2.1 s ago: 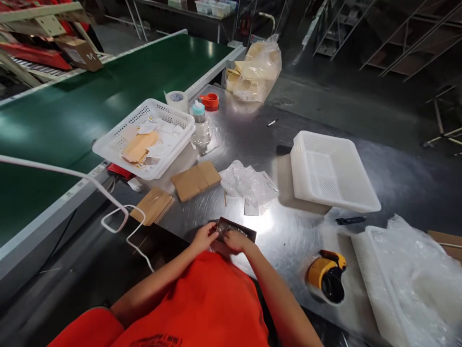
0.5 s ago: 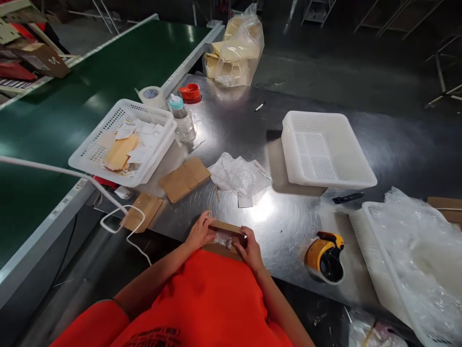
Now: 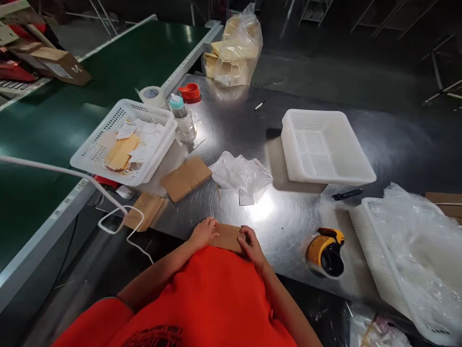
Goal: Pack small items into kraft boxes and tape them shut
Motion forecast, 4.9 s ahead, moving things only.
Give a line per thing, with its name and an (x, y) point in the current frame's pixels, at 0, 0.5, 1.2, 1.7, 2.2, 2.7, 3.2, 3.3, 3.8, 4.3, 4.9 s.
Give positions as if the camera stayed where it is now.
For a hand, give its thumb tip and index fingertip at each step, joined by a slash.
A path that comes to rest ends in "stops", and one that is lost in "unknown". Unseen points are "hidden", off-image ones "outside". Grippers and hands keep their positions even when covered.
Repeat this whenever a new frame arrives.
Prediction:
small kraft box: (227, 237) (223, 235) (222, 235) (215, 239) (214, 240) (217, 239) (216, 238) (217, 238) (217, 240) (217, 240) (226, 237)
yellow tape dispenser: (326, 252) (326, 252) (320, 248) (220, 233) (221, 236) (219, 236) (221, 235) (220, 235) (218, 236) (216, 236) (263, 248)
left hand: (216, 233)/(216, 226) (210, 230)/(209, 218) (210, 230)/(208, 225) (210, 229)/(210, 224) (210, 219)/(214, 227) (204, 224)/(208, 227) (205, 227)/(209, 231) (207, 227)/(209, 231) (208, 232)/(208, 227) (221, 250)/(212, 219) (216, 250)/(216, 221)

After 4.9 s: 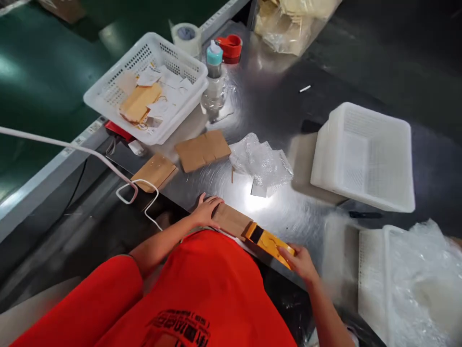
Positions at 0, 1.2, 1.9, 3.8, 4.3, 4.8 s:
small kraft box: (231, 221) (227, 217) (212, 209) (173, 192) (160, 180) (160, 179)
yellow tape dispenser: (271, 244) (280, 252) (242, 217) hidden hidden (334, 267)
left hand: (219, 230)/(225, 203) (238, 231)/(250, 217) (211, 226)/(218, 190) (190, 196)/(181, 178) (180, 178)/(173, 165) (198, 165)/(201, 157)
right hand: (277, 245)/(285, 257) (292, 256)/(297, 267) (247, 215)/(256, 226) unknown

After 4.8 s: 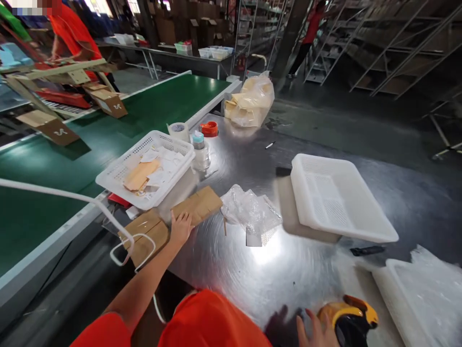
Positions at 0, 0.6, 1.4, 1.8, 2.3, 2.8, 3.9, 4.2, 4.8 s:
small kraft box: (196, 206) (237, 287) (238, 290) (242, 287) (243, 291) (243, 291) (229, 276) (233, 277) (237, 281)
left hand: (189, 222)/(192, 213) (220, 270)/(221, 259) (224, 276)/(231, 257) (232, 277)/(232, 247) (232, 286)/(234, 275) (226, 277)/(230, 280) (219, 244)/(216, 257) (220, 251)/(221, 253) (222, 253)/(224, 255)
right hand: (295, 313)/(299, 308) (261, 292)/(258, 289) (257, 298)/(261, 280) (253, 288)/(262, 274) (262, 291)/(255, 286) (259, 292)/(264, 273) (236, 295)/(247, 265) (237, 289)/(247, 261) (285, 209)/(286, 205)

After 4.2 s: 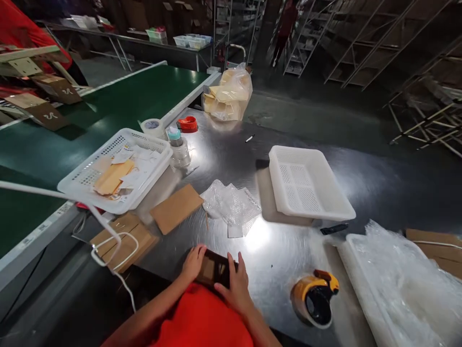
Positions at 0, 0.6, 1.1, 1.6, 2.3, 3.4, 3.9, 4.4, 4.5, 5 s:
small kraft box: (215, 269) (219, 272) (219, 271) (218, 268) (215, 272) (218, 281) (213, 279) (213, 275) stops
yellow tape dispenser: (315, 296) (315, 296) (315, 296) (315, 296) (315, 296) (315, 296) (315, 296) (315, 296) (315, 296) (289, 279)
bubble-wrapped item: hidden (256, 196) (208, 268) (208, 269) (213, 269) (212, 289) hidden hidden hidden hidden
left hand: (202, 246)/(204, 247) (204, 248)/(207, 249) (203, 252)/(207, 250) (204, 245)/(209, 248) (204, 245)/(207, 245) (202, 301)/(209, 271) (200, 274)/(202, 260) (199, 267)/(200, 251) stops
right hand: (219, 279)/(228, 252) (260, 199)/(262, 195) (213, 278)/(204, 273) (212, 273)/(209, 271) (231, 272)/(231, 259) (230, 280)/(228, 276) (229, 276)/(234, 273) unknown

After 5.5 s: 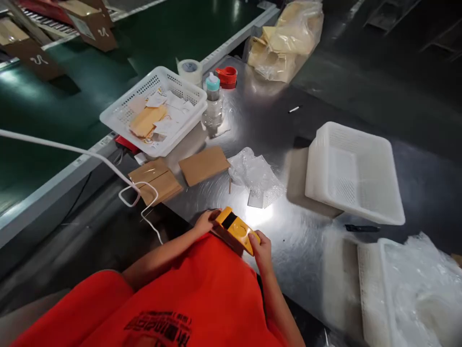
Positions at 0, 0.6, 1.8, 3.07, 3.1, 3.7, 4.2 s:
yellow tape dispenser: (238, 229) (237, 231) (235, 231) (268, 257) (268, 257) (278, 268) (263, 248)
left hand: (220, 220)/(221, 212) (224, 212)/(225, 219) (214, 216)/(215, 209) (219, 239)/(227, 214) (219, 239)/(226, 214) (245, 257)/(251, 230) (233, 249)/(243, 222)
right hand: (244, 230)/(247, 239) (249, 235)/(255, 245) (248, 232)/(255, 245) (275, 261)/(281, 274) (274, 260)/(281, 273) (282, 270)/(286, 281) (267, 249)/(274, 260)

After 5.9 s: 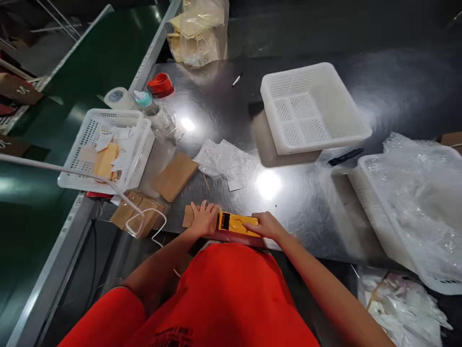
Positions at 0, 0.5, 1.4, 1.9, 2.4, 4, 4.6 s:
small kraft box: (201, 218) (209, 222) (199, 220) (213, 222) (251, 214) (167, 220) (153, 218)
yellow tape dispenser: (239, 225) (237, 220) (210, 216) (229, 218) (293, 195) hidden (310, 213)
left hand: (213, 230)/(219, 207) (208, 238)/(207, 205) (204, 232)/(205, 207) (216, 233)/(219, 209) (245, 235)/(248, 203) (170, 239)/(179, 232) (180, 193)/(173, 181)
right hand: (246, 223)/(256, 228) (241, 219)/(253, 224) (214, 210)/(226, 211) (228, 204)/(240, 203) (286, 201)/(292, 202) (271, 212)/(278, 205) (266, 218)/(272, 213)

